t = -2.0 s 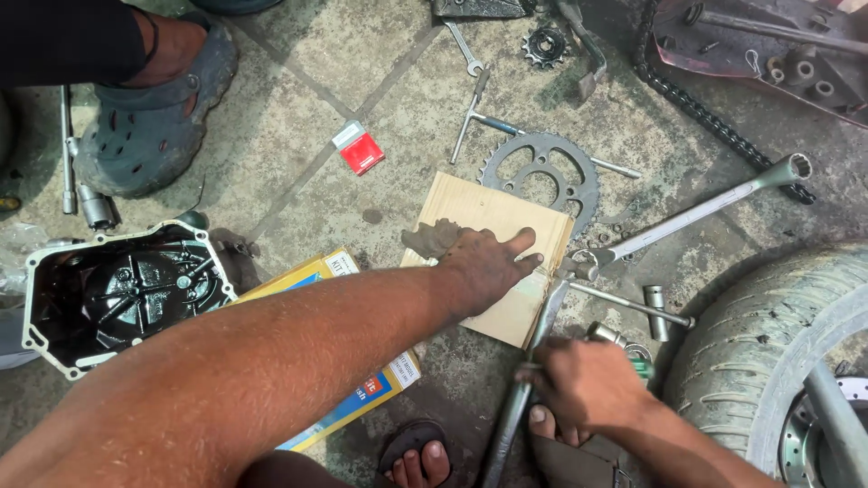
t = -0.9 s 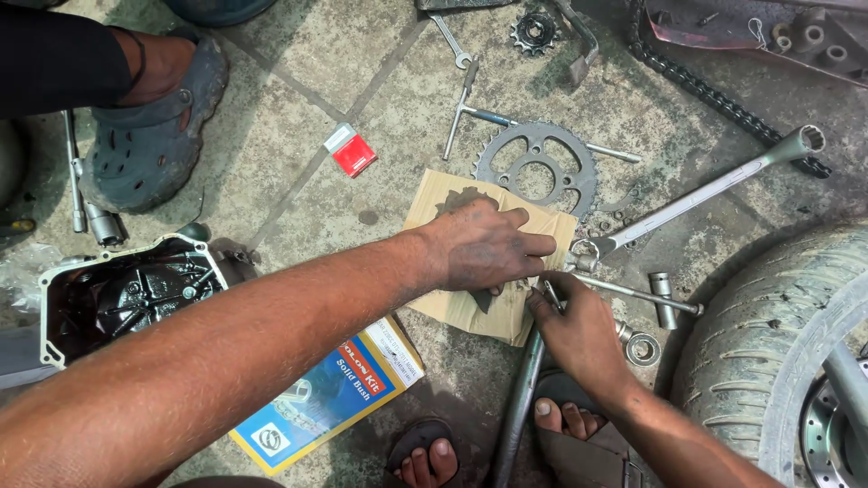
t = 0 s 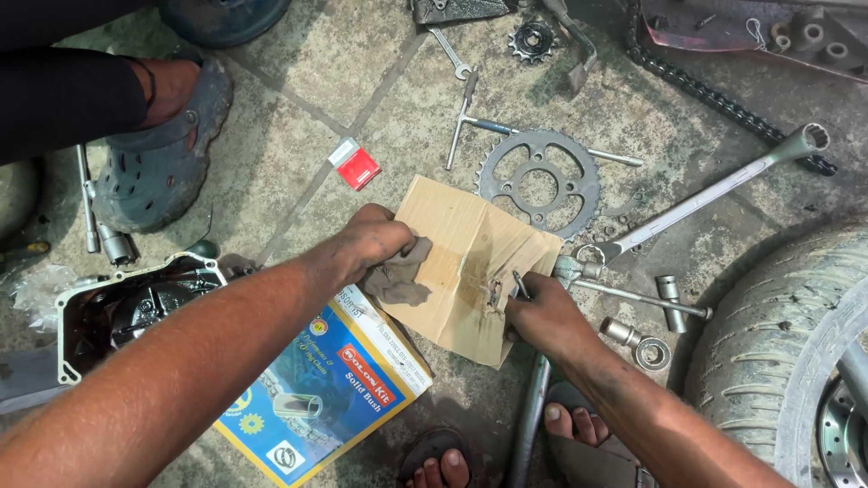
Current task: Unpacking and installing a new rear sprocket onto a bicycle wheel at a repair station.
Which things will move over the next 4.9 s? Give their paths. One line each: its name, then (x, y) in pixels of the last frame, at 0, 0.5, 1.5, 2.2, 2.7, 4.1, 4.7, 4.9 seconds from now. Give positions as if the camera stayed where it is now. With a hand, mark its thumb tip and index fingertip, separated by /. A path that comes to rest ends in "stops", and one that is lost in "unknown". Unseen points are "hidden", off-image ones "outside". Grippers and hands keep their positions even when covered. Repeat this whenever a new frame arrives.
brown cardboard sleeve: (461, 268) (524, 332) (463, 295) (417, 170) stops
dirty brown rag: (399, 275) (412, 311) (353, 271) (276, 353) (314, 426) hidden (479, 372) (538, 451)
green-handled screwdriver: (522, 287) (610, 350) (672, 407) (631, 367) (426, 358) (460, 349) (481, 368) (481, 368)
white plastic sprocket bag: hidden hidden (594, 394) (533, 340) (364, 250) (402, 236) (578, 350) (738, 442)
new black rear sprocket: hidden hidden hidden hidden hidden hidden (574, 359) (697, 435)
clear chain packet with red print: hidden hidden hidden (455, 255) (389, 315) (384, 256) stops
left hand: (407, 248)/(399, 239) (453, 267)/(438, 266) (384, 244)/(378, 254) (284, 340)/(276, 312) (315, 433)/(295, 360) (380, 250)/(386, 230) (511, 251)/(487, 256) (562, 339)/(589, 326)
right hand: (505, 307)/(504, 298) (564, 348)/(547, 335) (632, 426)/(608, 388) (596, 374)/(577, 344) (403, 275)/(405, 283) (500, 356)/(488, 348) (707, 415)/(704, 312) (719, 401)/(719, 312)

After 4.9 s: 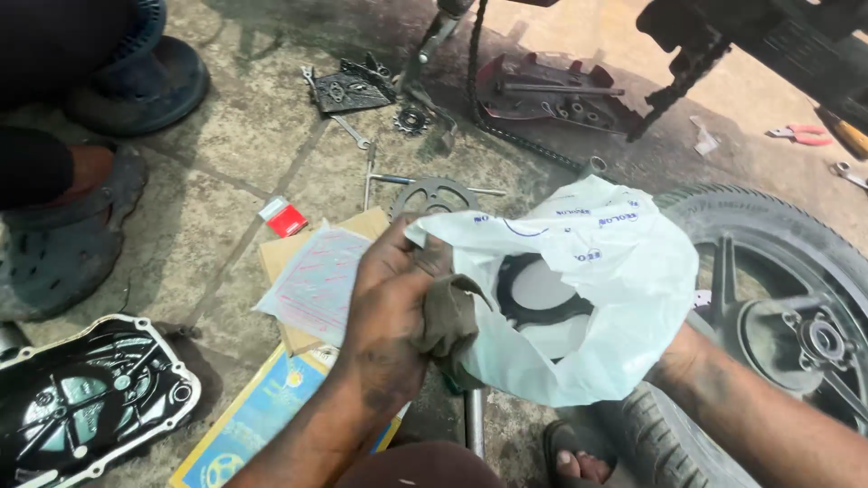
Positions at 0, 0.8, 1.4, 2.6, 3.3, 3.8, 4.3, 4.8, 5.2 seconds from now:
dirty brown rag: (450, 323) (423, 430) hidden (274, 477) outside outside (427, 464) (659, 381) (740, 375)
white plastic sprocket bag: (570, 291) (493, 324) (518, 364) (418, 375) (393, 427) (337, 354) (258, 252) stops
new black rear sprocket: (549, 298) hidden hidden (263, 322) (265, 366) (191, 357) (597, 320) (820, 346) outside
left hand: (443, 237)/(460, 233) (403, 380)/(411, 324) (427, 459)/(426, 390) (229, 396)/(245, 386) (262, 455)/(255, 417) (203, 403)/(190, 372) (467, 366)/(467, 313) (715, 335)/(690, 309) (776, 321)/(760, 313)
right hand: (566, 288)/(551, 236) (546, 247)/(520, 240) (575, 299)/(552, 278) (565, 276)/(559, 266) (607, 359)/(592, 345) unknown

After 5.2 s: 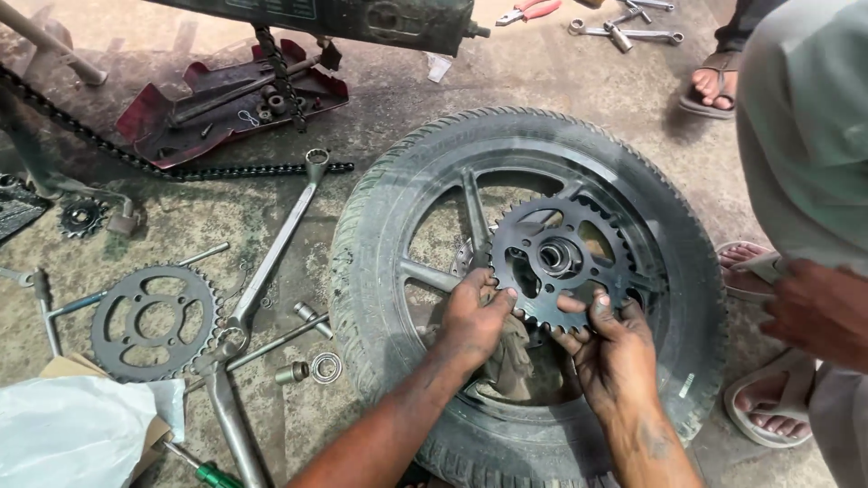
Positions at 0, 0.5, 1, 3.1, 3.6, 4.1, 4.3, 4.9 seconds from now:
dirty brown rag: (507, 359) (515, 364) (490, 350) outside outside (62, 474) (82, 461) (87, 458)
new black rear sprocket: (559, 260) (546, 258) (540, 260) (529, 252) stops
long offset ring spanner: (277, 248) (277, 248) (277, 248) (277, 248) (277, 248) (285, 257) (290, 252) (317, 253)
left hand: (515, 291)/(510, 283) (518, 308)/(509, 306) (500, 271)/(483, 274) (89, 487)/(88, 443) outside (152, 470)/(165, 434) (166, 462)/(184, 433) (168, 451)/(188, 419)
right hand: (604, 297)/(596, 290) (595, 280)/(581, 275) (586, 281)/(575, 275) (586, 220)/(596, 216) (335, 475)/(328, 447) (284, 312)/(254, 287) (264, 313)/(251, 293) (274, 311)/(259, 295)

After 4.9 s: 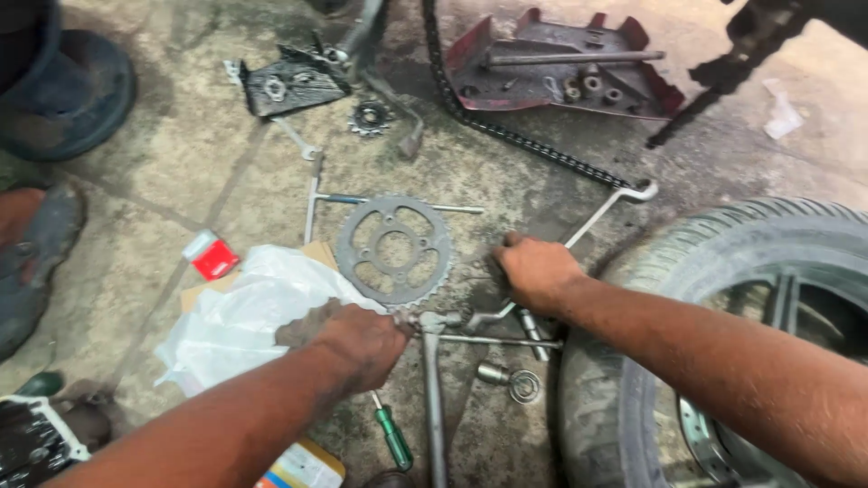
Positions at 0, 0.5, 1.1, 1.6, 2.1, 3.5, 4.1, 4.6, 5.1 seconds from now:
dirty brown rag: (309, 327) hidden hidden (556, 465) outside hidden hidden hidden hidden
new black rear sprocket: outside outside outside outside outside outside outside outside (833, 394)
curved metal lock plate: hidden (519, 307) (557, 354) (593, 397) (708, 406) (816, 408) (809, 401) (798, 407) (789, 399)
left hand: (378, 363)/(393, 339) (505, 315)/(482, 310) (582, 389)/(546, 389) (623, 378)/(579, 394) (756, 408)/(699, 426) (849, 393)/(841, 367) (863, 432)/(847, 365) (837, 416)/(748, 315) (850, 414)/(756, 332)
right hand: (512, 283)/(500, 258) (542, 331)/(548, 307) (612, 425)/(613, 418) (632, 445)/(629, 447) (743, 448)/(735, 441) (853, 452)/outside (845, 453)/(865, 444) (855, 444)/outside (843, 415)/outside

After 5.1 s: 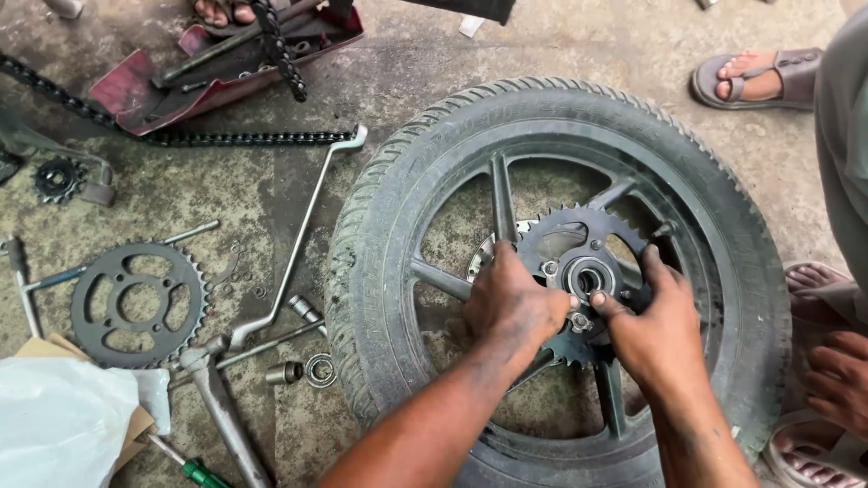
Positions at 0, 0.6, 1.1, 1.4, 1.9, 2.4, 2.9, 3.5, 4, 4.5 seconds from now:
dirty brown rag: hidden hidden outside outside outside (95, 487) outside hidden hidden hidden
curved metal lock plate: (228, 263) hidden hidden hidden hidden hidden (291, 297) (606, 234) (614, 277) (607, 281)
left hand: (576, 301)/(505, 254) (505, 316)/(460, 272) outside outside outside outside outside (35, 446)/(36, 427) (39, 436)/(29, 418) (47, 436)/(39, 415)
right hand: (596, 295)/(653, 245) (596, 267)/(637, 236) (292, 335)/(287, 310) (276, 288)/(277, 259) (267, 286)/(277, 254) (300, 260)/(302, 248) (323, 249)/(324, 240) (612, 237)/(608, 210) (626, 280)/(633, 258) (624, 280)/(625, 260)

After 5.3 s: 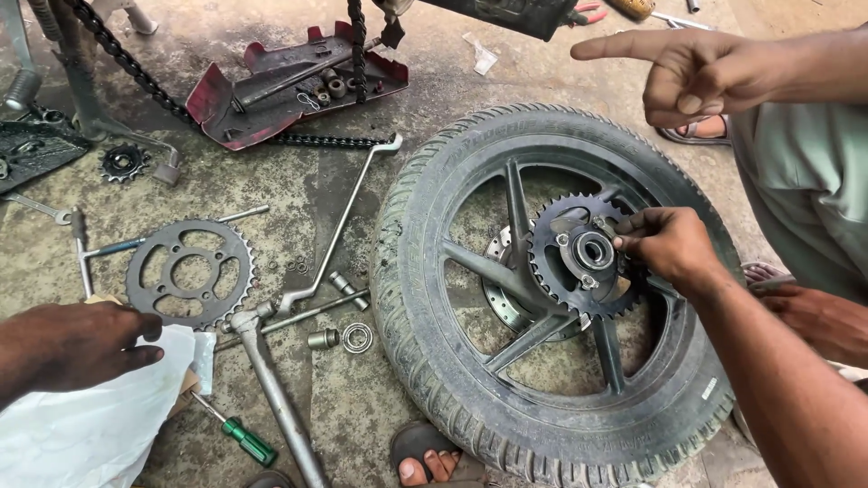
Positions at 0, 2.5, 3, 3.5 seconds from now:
white plastic sprocket bag: (88, 420) (88, 420) (109, 384) (56, 373)
clear chain packet with red print: (56, 487) (56, 487) (117, 450) outside
left hand: (158, 351)/(144, 343) outside (178, 471)/(157, 432) (132, 477)/(154, 422)

